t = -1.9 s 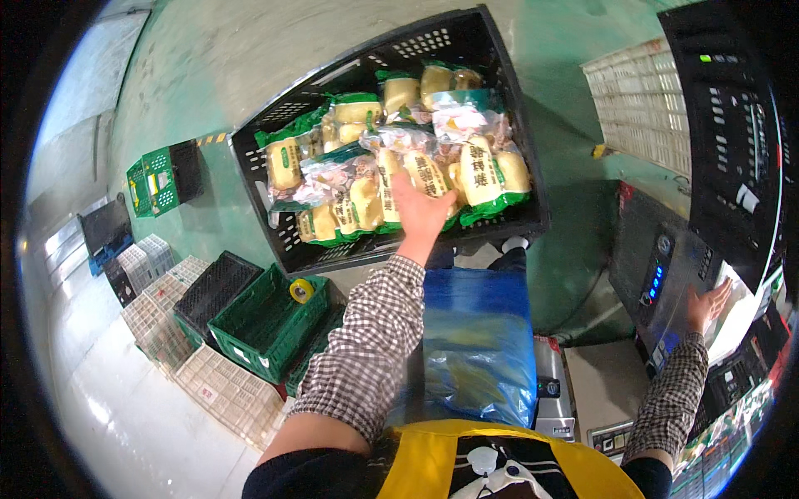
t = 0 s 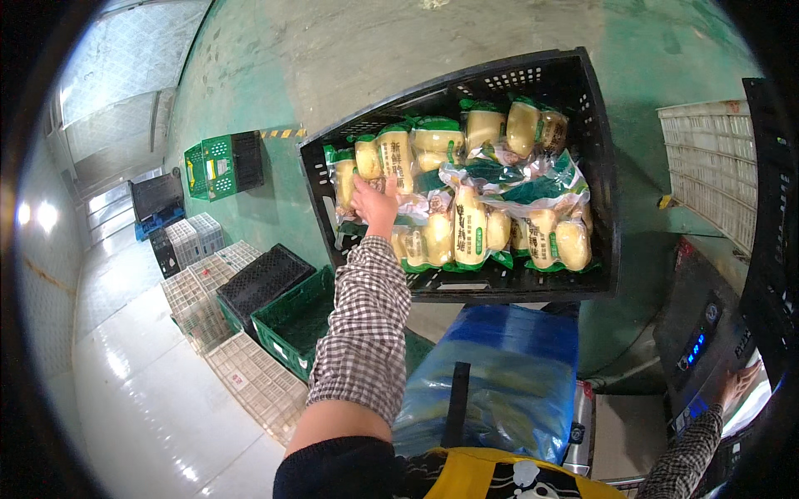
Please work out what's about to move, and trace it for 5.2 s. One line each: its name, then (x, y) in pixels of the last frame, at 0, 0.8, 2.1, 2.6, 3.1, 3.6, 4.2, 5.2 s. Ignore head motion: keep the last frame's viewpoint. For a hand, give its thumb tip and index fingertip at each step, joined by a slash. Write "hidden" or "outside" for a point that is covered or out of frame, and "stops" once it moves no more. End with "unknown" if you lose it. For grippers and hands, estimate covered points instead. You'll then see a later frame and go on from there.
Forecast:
green-trimmed bag of lotus root: (556, 237) (558, 232) (521, 239) stops
green-trimmed bag of lotus root: (343, 183) (343, 183) (343, 192) (327, 198) (511, 255) (578, 218) stops
left hand: (393, 178)/(355, 176) (556, 234)/(527, 219) (359, 219)/(360, 239) (311, 212)/(314, 212) (473, 196)/(470, 192) (566, 165)/(553, 130) (420, 149)/(382, 135) (366, 177)/(323, 176)

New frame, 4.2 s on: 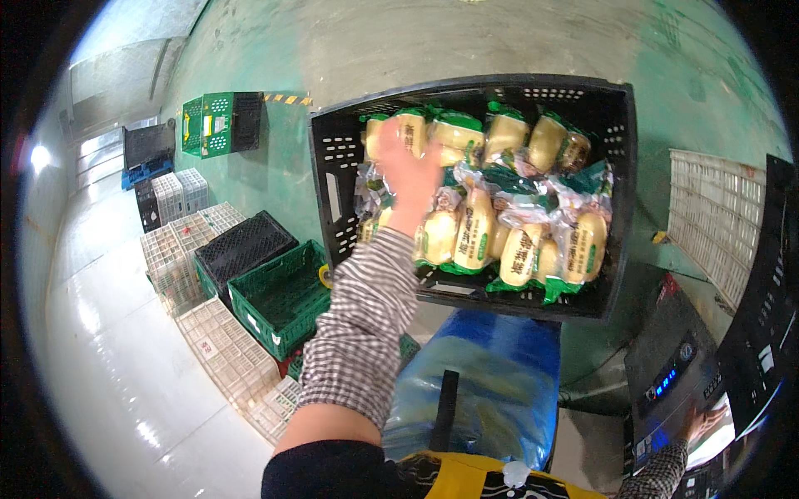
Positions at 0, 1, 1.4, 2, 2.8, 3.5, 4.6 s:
green-trimmed bag of lotus root: hidden hidden hidden (476, 489) (476, 489) (476, 489) outside
green-trimmed bag of lotus root: hidden hidden hidden (474, 479) (474, 479) (473, 479) (480, 438)
left hand: (441, 142)/(405, 120) (374, 159)/(329, 150) (385, 163)/(353, 138) (680, 405)/(712, 401) (534, 481)/(531, 487) (514, 484)/(517, 482) outside/(525, 495)
right hand: (700, 396)/(726, 404) (705, 404)/(725, 411) (689, 385)/(717, 390) (697, 372)/(723, 376) (447, 455)/(447, 460) (481, 474)/(484, 468) (487, 445)/(493, 426)

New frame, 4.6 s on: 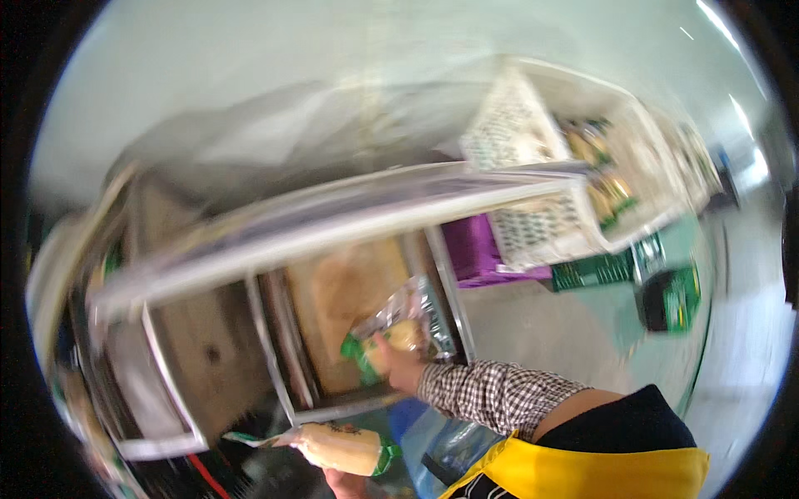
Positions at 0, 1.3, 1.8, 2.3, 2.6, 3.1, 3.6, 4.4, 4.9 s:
green-trimmed bag of lotus root: (337, 448) (596, 441) (582, 460) (578, 450) hidden hidden hidden hidden hidden
green-trimmed bag of lotus root: (397, 336) outside (566, 488) (563, 486) hidden hidden hidden hidden hidden
left hand: (336, 467)/(326, 429) (586, 448)/(579, 452) (586, 463)/(587, 467) (583, 448)/(594, 447) outside outside outside outside outside
right hand: (375, 330)/(384, 337) outside (562, 487)/(568, 482) (566, 477)/(575, 474) outside outside outside unknown

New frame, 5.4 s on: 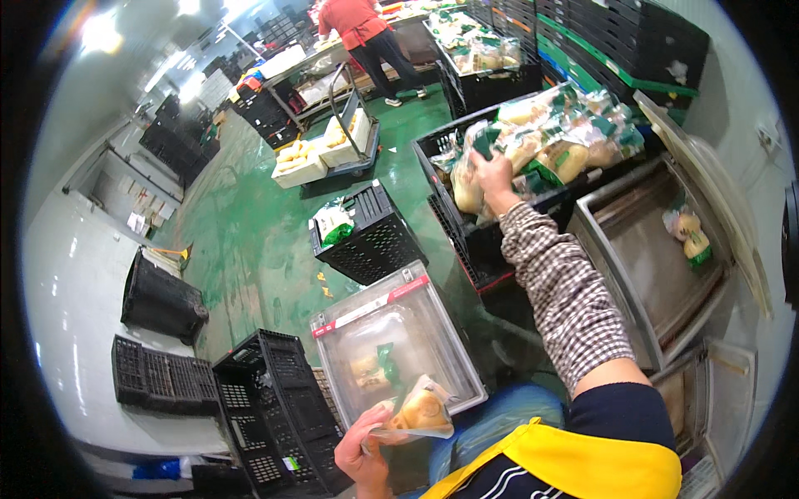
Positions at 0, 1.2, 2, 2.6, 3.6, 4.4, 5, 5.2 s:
green-trimmed bag of lotus root: (415, 412) (699, 413) (664, 402) (663, 394) (665, 398) (670, 411) (416, 404) (396, 382)
green-trimmed bag of lotus root: (472, 178) (623, 447) (629, 449) (629, 449) (629, 449) (629, 449) hidden hidden
green-trimmed bag of lotus root: (373, 369) (373, 369) (373, 369) (373, 369) (373, 369) (373, 369) (387, 362) (400, 366)
left hand: (375, 434)/(379, 419) (676, 400)/(676, 402) (639, 390)/(640, 389) (631, 386)/(636, 383) (634, 385)/(637, 384) (639, 420)/(639, 424) (371, 381)/(376, 376) (414, 382)/(413, 376)
right hand: (470, 152)/(471, 154) (606, 475)/(608, 467) (677, 380)/(674, 381) (674, 363)/(671, 368) (675, 371)/(677, 358) (696, 406)/(694, 401) (457, 380)/(457, 373) (419, 351)/(418, 340)

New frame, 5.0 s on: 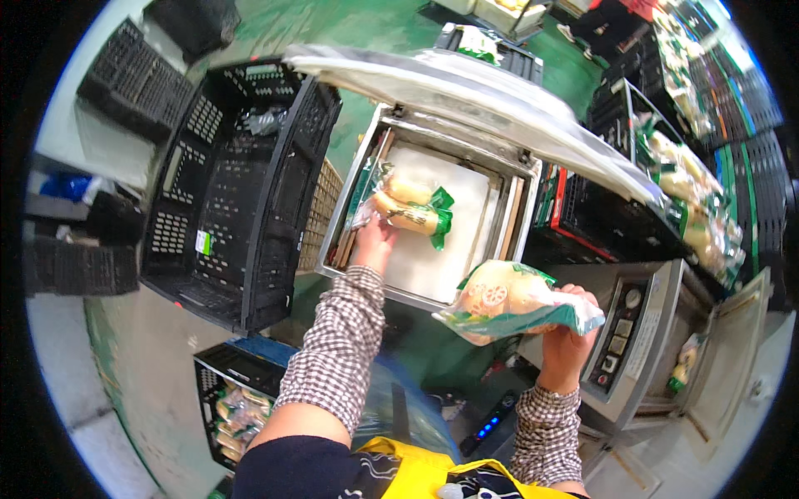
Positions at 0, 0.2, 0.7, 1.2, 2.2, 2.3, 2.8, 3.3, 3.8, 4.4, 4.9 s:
green-trimmed bag of lotus root: (509, 299) (512, 255) (447, 189) (430, 205) (435, 199) (436, 199) (422, 207) (419, 206) (415, 211) (418, 209) (417, 198)
green-trimmed bag of lotus root: (409, 205) (427, 222) (453, 261) stops
left hand: (372, 210)/(378, 209) (419, 249)/(420, 241) (431, 274)/(422, 287) (346, 241)/(340, 235) (390, 233)/(393, 233) (390, 232)/(393, 233) (384, 233)/(386, 235) (379, 232)/(382, 232) (379, 230)/(382, 231) (396, 230)/(368, 212) (433, 262)/(423, 268)
right hand: (570, 307)/(569, 298) (566, 241)/(565, 227) (464, 158)/(456, 157) (432, 165)/(431, 160) (415, 151)/(415, 155) (416, 151)/(415, 154) (404, 151)/(406, 156) (392, 160)/(389, 149) (386, 177)/(374, 168) (393, 175)/(381, 156) (478, 106)/(464, 40)

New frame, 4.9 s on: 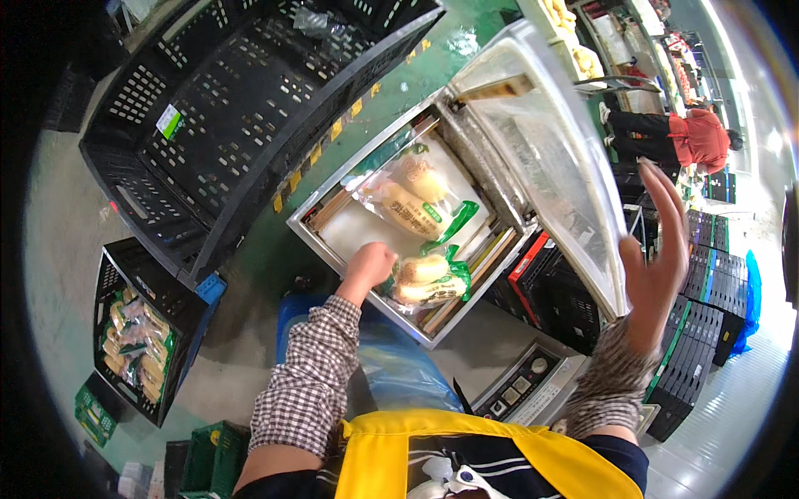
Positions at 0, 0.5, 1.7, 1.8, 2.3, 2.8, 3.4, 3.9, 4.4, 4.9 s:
green-trimmed bag of lotus root: (424, 278) (446, 339) (107, 331) (113, 315) (113, 315) hidden hidden hidden hidden hidden
clear vacuum sealer lid with red label: (556, 156) (475, 201) (452, 205) (458, 214) (438, 216) (440, 211) (463, 228) (475, 205) hidden hidden
left hand: (397, 260)/(383, 259) (443, 368)/(428, 364) (136, 343)/(137, 351) (139, 338)/(133, 347) (203, 356)/(186, 340) (448, 344)/(472, 332) (428, 321)/(433, 313) (425, 278)/(434, 264) (409, 453)/(413, 458) (424, 472)/(423, 469)
right hand: (598, 232)/(627, 169) (453, 279)/(443, 223) (387, 271)/(374, 247) (390, 275)/(379, 251) (365, 272)/(355, 245) (329, 241)/(328, 222) (373, 414)/(384, 407) (352, 469)/(363, 471) (384, 482)/(389, 484) (385, 468)/(387, 466)

